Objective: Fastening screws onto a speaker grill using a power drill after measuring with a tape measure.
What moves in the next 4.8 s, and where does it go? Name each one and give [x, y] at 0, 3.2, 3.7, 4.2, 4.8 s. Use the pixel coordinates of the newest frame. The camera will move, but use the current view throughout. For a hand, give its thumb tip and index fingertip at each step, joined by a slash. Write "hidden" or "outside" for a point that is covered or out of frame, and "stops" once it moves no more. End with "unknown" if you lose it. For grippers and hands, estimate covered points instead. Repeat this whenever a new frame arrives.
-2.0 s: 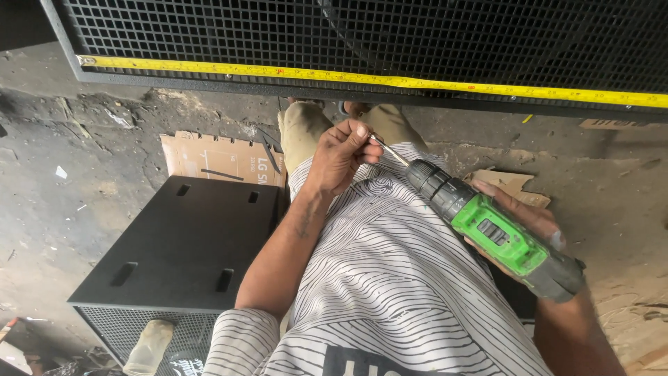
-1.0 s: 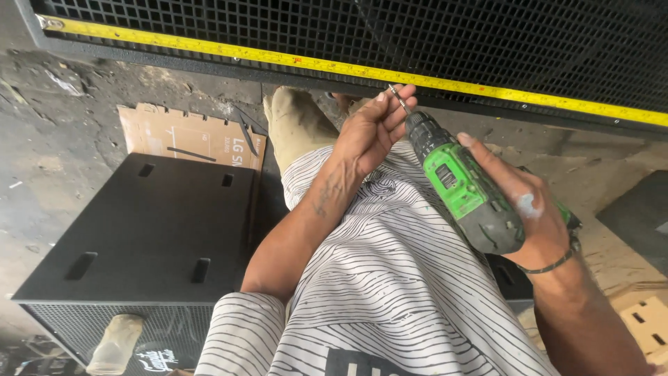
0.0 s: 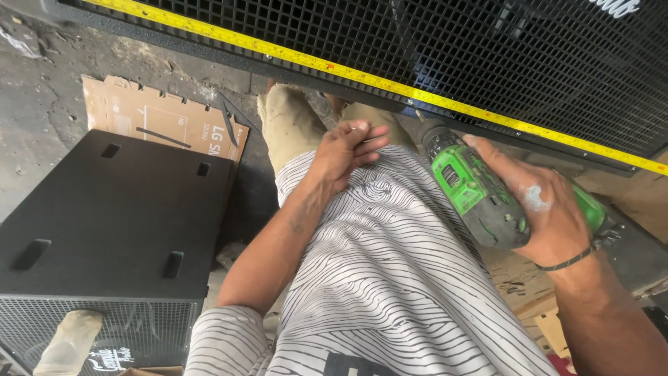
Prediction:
green and black cordless drill: [470, 185] [499, 232] [494, 224] [487, 213] [135, 101]
small silver screw: hidden hidden hidden [431, 192] outside
left hand: [365, 128]/[366, 127] outside outside [400, 201]/[403, 199] outside
right hand: [475, 221]/[471, 136] [505, 234]/[496, 209] unknown

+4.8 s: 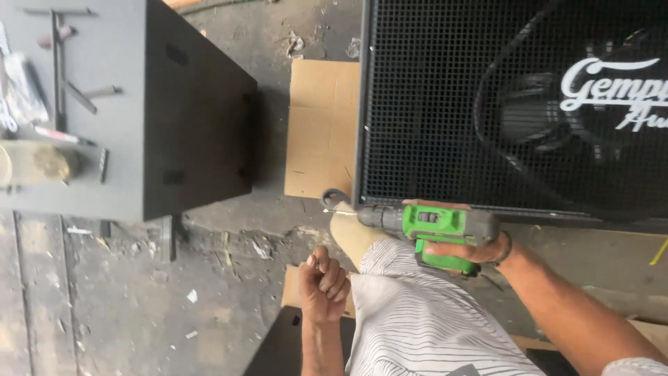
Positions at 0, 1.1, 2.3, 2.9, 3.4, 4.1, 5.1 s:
green and black cordless drill: [433, 222] outside outside outside outside outside outside
small silver screw: [327, 211] outside hidden hidden outside outside outside
left hand: [314, 257]/[321, 272] outside outside outside outside outside outside
right hand: [425, 251]/[409, 204] outside outside outside outside outside outside

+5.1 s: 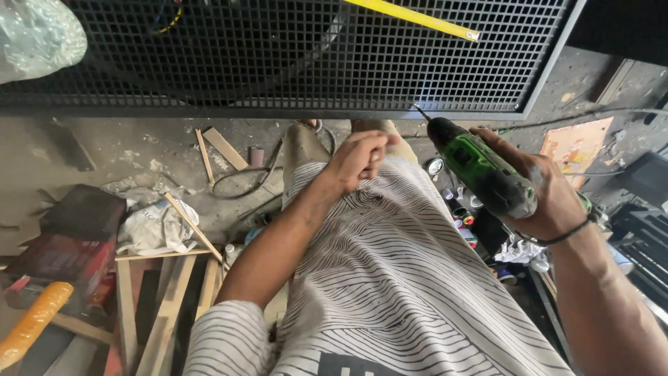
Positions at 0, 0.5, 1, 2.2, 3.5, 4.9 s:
green and black cordless drill: [480, 169] [476, 168] [476, 163] [338, 266] [304, 191] [287, 166]
small silver screw: [415, 106] [414, 106] [417, 108] [402, 109] [402, 109] hidden
small silver screw: hidden hidden hidden [278, 149] [297, 111] [278, 110]
left hand: [384, 140]/[397, 141] [319, 156]/[335, 152] [340, 171]/[336, 174] [251, 147]/[260, 152] [278, 119]/[296, 112] [168, 171]/[187, 158]
right hand: [485, 189]/[477, 132] [477, 179]/[471, 129] [471, 173]/[465, 125] [327, 296]/[338, 222] [310, 221]/[306, 150] [286, 182]/[274, 129]

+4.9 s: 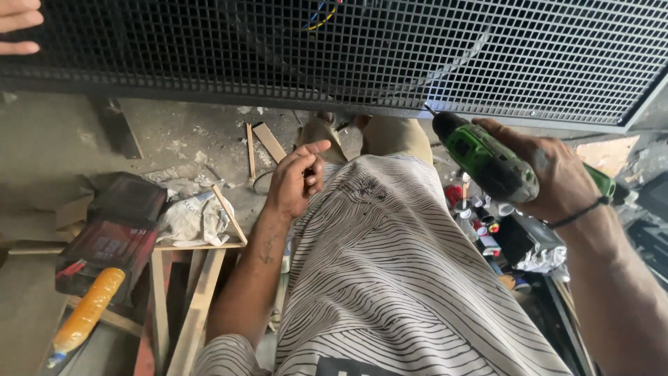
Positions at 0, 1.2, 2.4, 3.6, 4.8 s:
green and black cordless drill: [483, 158] [339, 247] [326, 252] [270, 162] [278, 154]
small silver screw: hidden [250, 114] [275, 132] [279, 95] [268, 92]
left hand: [314, 159]/[328, 147] [219, 120]/[226, 124] [246, 118]/[259, 130] [264, 97]/[286, 97] [164, 143]/[184, 129]
right hand: [477, 173]/[473, 123] [312, 260]/[313, 198] [319, 264]/[337, 210] [266, 177]/[282, 117] [288, 166]/[268, 107]

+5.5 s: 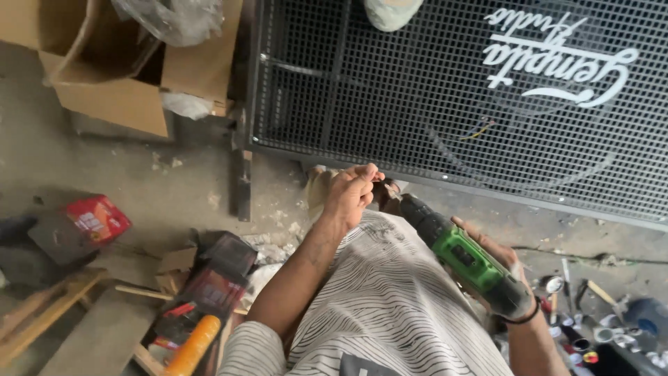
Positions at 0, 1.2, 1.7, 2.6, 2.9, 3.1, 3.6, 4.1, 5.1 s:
green and black cordless drill: [467, 257] [393, 261] [379, 244] [353, 266] [355, 260] [352, 257] [342, 235] [343, 201] [345, 186]
small silver screw: hidden hidden [360, 140] [335, 185] [337, 187] [338, 188] [342, 181] [348, 167] [348, 164]
left hand: [373, 167]/[375, 173] outside/[380, 14] [344, 101]/[344, 125] [326, 155]/[331, 173] [328, 155]/[335, 172] [327, 154]/[337, 172] [339, 152]/[345, 170] [339, 160]/[353, 168] [340, 159]/[351, 163]
right hand: [453, 279]/[460, 224] [368, 259]/[407, 231] [355, 241]/[394, 210] [338, 285]/[370, 238] [345, 274]/[371, 231] [349, 266]/[370, 228] [341, 246]/[357, 209] [340, 216]/[358, 174] [345, 205]/[352, 158]

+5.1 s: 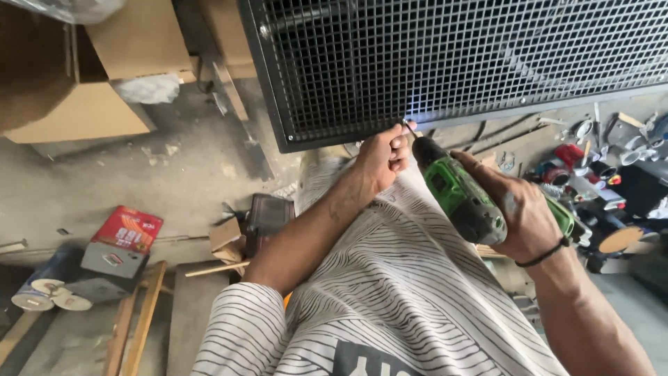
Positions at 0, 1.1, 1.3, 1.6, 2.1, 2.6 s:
green and black cordless drill: [457, 191] [451, 185] [449, 181] [449, 185] [506, 211] [479, 249]
clear plastic jar of screws: outside outside outside outside outside [504, 162]
left hand: [401, 126]/[415, 126] [362, 149]/[379, 153] [354, 124]/[365, 144] outside outside [383, 105]/[341, 101]
right hand: [466, 215]/[453, 152] [456, 196]/[447, 145] [464, 199]/[441, 142] [475, 197]/[461, 172] [504, 228]/[505, 193] [460, 265]/[483, 223]

